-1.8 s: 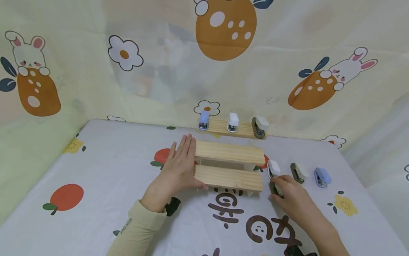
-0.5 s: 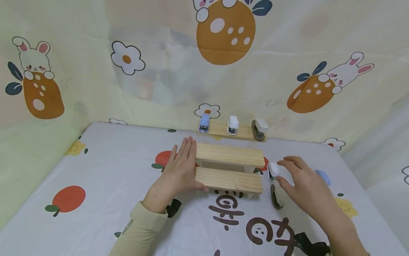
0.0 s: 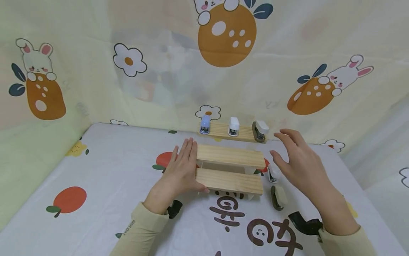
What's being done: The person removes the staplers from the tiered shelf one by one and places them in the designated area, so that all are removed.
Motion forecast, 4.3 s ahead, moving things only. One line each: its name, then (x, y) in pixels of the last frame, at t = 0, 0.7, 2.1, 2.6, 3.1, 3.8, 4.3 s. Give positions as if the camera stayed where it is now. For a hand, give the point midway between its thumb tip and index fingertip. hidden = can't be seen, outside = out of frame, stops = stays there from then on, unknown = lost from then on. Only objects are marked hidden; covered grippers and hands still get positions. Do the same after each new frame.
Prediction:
grey-green mini stapler: (260, 131) (260, 131) (258, 132) (259, 132) (263, 133) (276, 138) (283, 145)
right hand: (281, 144) (268, 127) (260, 131) (261, 131) (264, 131) (277, 135) (284, 143)

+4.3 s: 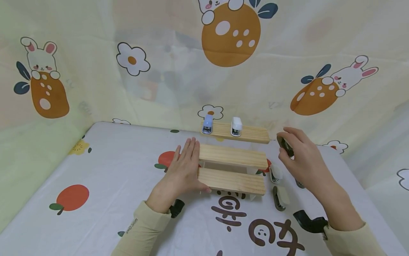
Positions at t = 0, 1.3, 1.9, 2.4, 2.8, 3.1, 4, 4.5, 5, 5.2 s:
grey-green mini stapler: (286, 145) (305, 168) (311, 175) (314, 181) (313, 187) (312, 190) (306, 195) (307, 198) stops
right hand: (287, 143) (305, 165) (310, 170) (312, 176) (311, 182) (309, 185) (302, 191) (304, 194) (304, 197) (306, 198)

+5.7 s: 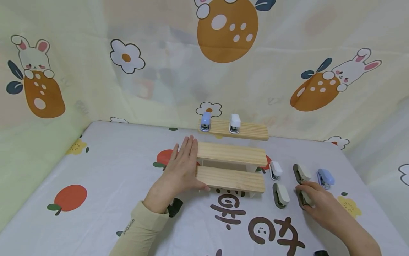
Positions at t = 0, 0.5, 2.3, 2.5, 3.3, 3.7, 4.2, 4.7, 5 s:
right hand: (306, 195) (306, 196) (287, 152) (282, 147) (265, 136) (259, 133) (249, 128) (238, 123) (234, 123)

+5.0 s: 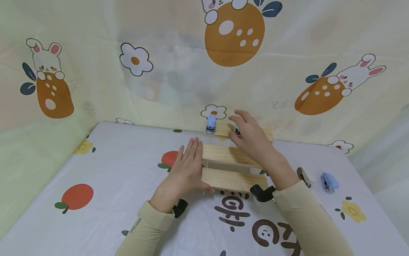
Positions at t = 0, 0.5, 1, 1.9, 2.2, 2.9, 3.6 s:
white mini stapler: (238, 129) (238, 129) (238, 128) (257, 134) (265, 136) (277, 143) (291, 152)
right hand: (239, 125) (242, 125) (242, 125) (259, 130) (265, 133) (277, 138) (290, 147)

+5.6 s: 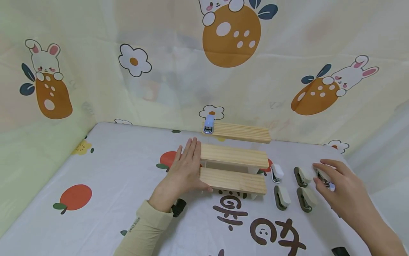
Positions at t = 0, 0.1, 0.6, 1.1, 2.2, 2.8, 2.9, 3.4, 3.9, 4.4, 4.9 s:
white mini stapler: (325, 178) (326, 180) (333, 190) (337, 196) (335, 203) (331, 202) (331, 203) stops
right hand: (321, 172) (324, 174) (328, 182) (334, 191) (332, 199) (330, 199) (331, 200) (331, 200) (325, 185) (311, 167) (292, 154)

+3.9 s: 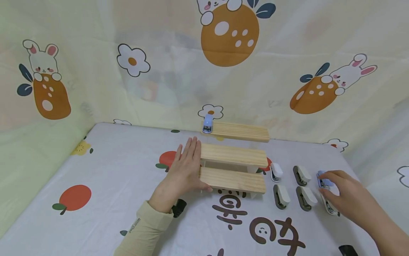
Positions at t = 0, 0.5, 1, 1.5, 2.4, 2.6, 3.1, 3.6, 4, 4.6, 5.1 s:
right hand: (325, 183) (309, 166) (291, 153) (275, 142) (249, 131) (242, 129) (222, 123) (211, 126) (213, 126) (213, 126) (217, 124)

